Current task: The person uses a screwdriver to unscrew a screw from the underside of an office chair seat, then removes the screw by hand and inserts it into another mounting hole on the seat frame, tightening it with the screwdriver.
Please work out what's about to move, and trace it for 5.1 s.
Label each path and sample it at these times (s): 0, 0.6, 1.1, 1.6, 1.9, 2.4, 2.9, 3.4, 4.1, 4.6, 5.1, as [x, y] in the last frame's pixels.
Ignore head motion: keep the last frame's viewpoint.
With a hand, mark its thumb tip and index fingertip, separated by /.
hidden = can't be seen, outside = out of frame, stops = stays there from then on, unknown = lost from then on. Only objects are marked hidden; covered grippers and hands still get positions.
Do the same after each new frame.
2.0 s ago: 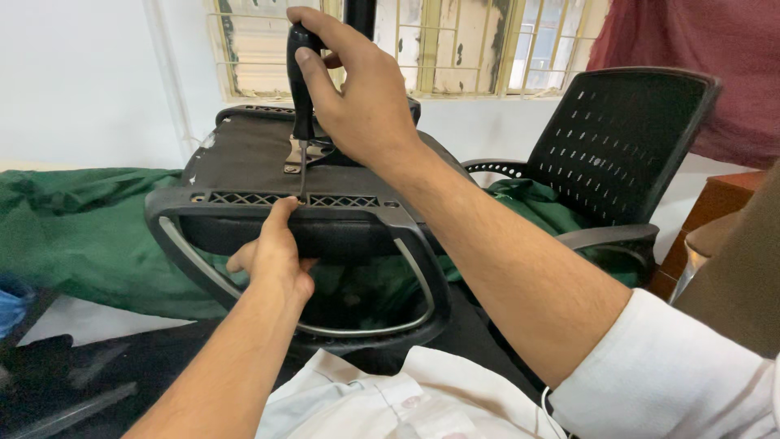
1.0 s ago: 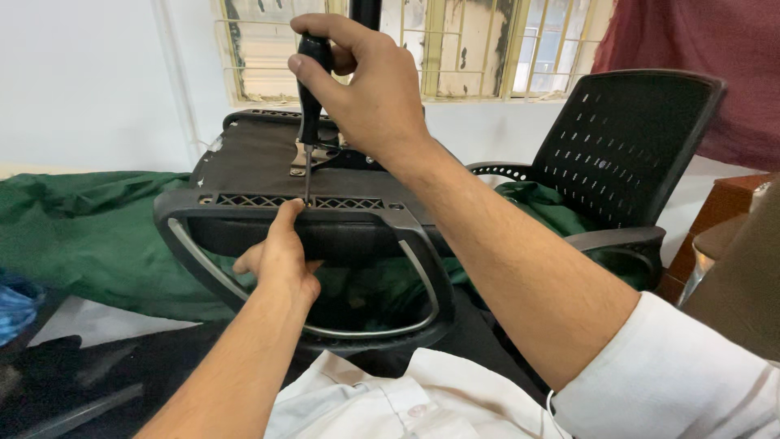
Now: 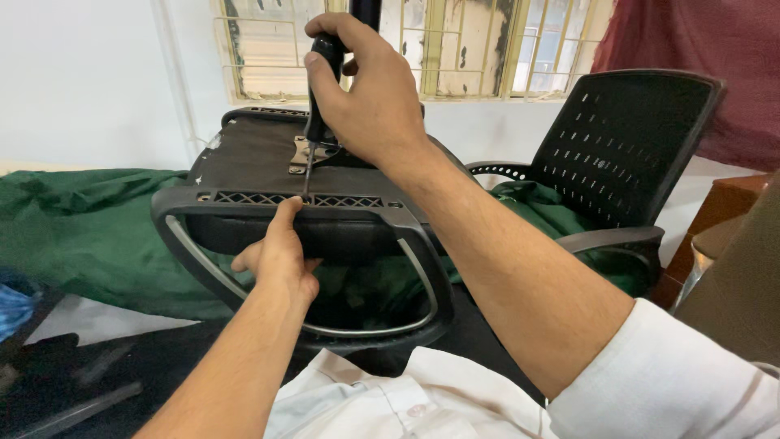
right hand: [314, 62]/[312, 29] [332, 57]/[302, 9] [328, 76]/[335, 43] [324, 68]/[329, 41] [328, 61]/[319, 24] [335, 61]/[326, 15] [321, 67]/[318, 18] [319, 70]/[318, 27] [304, 68]/[321, 64] [308, 73]/[314, 59] [321, 68]/[327, 23]

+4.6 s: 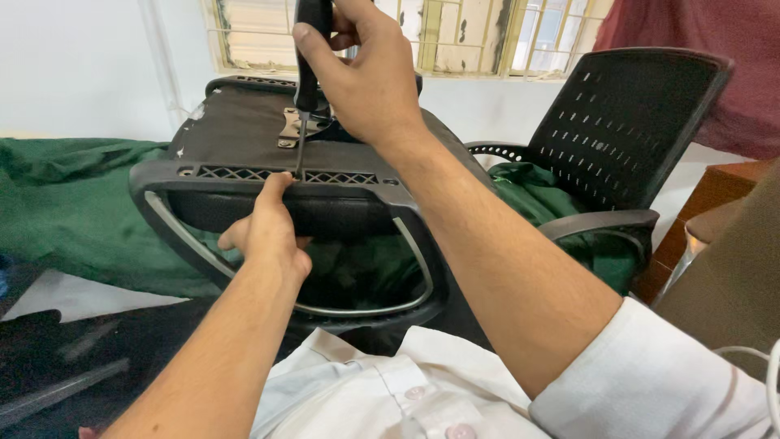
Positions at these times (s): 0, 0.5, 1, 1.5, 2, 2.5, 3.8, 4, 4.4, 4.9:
right hand: [302, 35]/[308, 20] [316, 30]/outside [323, 35]/outside [297, 41]/outside [282, 38]/outside [289, 39]/outside [317, 29]/outside [307, 40]/outside [306, 36]/outside [306, 33]/outside

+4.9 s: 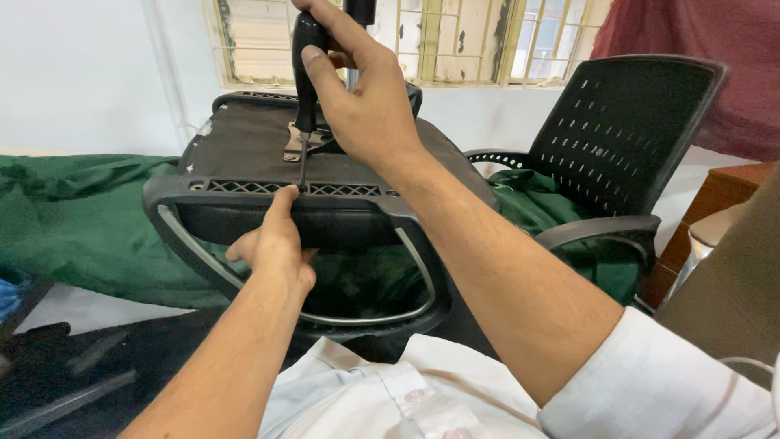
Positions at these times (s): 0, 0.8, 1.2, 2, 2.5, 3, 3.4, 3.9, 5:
right hand: [307, 53]/[300, 4] [298, 55]/[293, 6] [297, 59]/[292, 2] [313, 62]/[301, 6] [307, 60]/[309, 6] [296, 54]/[315, 5] [309, 59]/[306, 12] [279, 55]/[282, 16] [285, 54]/[283, 3]

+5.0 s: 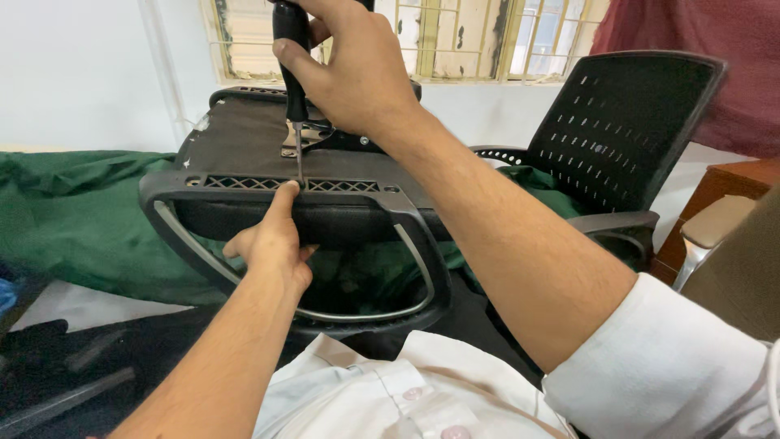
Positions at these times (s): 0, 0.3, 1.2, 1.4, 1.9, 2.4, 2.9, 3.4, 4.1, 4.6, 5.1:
black-handled screwdriver: [295, 90] [308, 90] [304, 88] [298, 89] [294, 90] [294, 91] [292, 91] [298, 91] [340, 90] [329, 97] [333, 98]
right hand: [281, 45]/outside [289, 39]/[302, 1] [289, 46]/outside [294, 52]/[297, 6] [294, 55]/[287, 4] [288, 52]/[285, 5] [281, 49]/outside [287, 46]/outside [354, 50]/[366, 7] [328, 56]/[340, 15] [327, 49]/[344, 21]

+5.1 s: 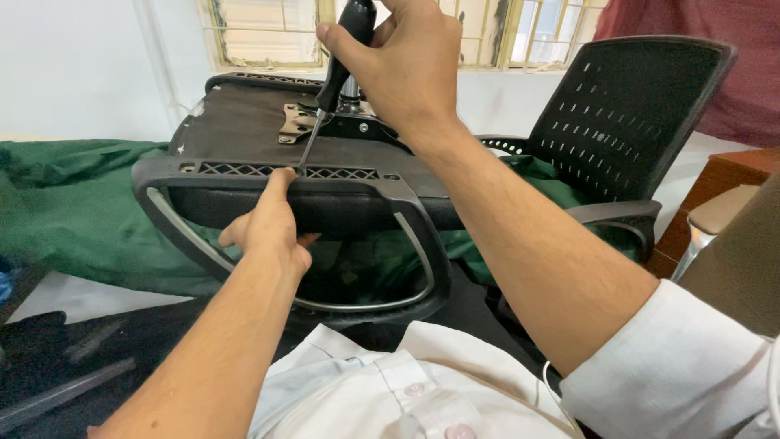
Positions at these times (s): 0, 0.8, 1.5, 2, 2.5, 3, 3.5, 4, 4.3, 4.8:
black-handled screwdriver: [335, 80] [329, 75] [324, 80] [317, 77] [301, 73] stops
right hand: [329, 27]/outside [319, 40]/[340, 10] [312, 52]/outside [321, 31]/outside [305, 38]/outside [281, 45]/outside [292, 33]/outside [293, 27]/outside [291, 28]/outside [296, 28]/outside

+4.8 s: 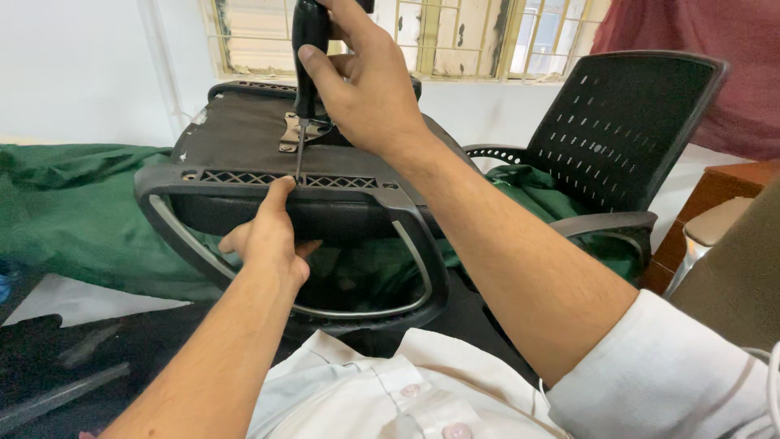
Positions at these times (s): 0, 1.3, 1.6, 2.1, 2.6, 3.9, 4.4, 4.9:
right hand: [301, 46]/outside [293, 66]/outside [279, 67]/outside [271, 66]/[282, 6] [313, 64]/[315, 15] [307, 55]/[306, 6] [295, 54]/outside [284, 47]/outside

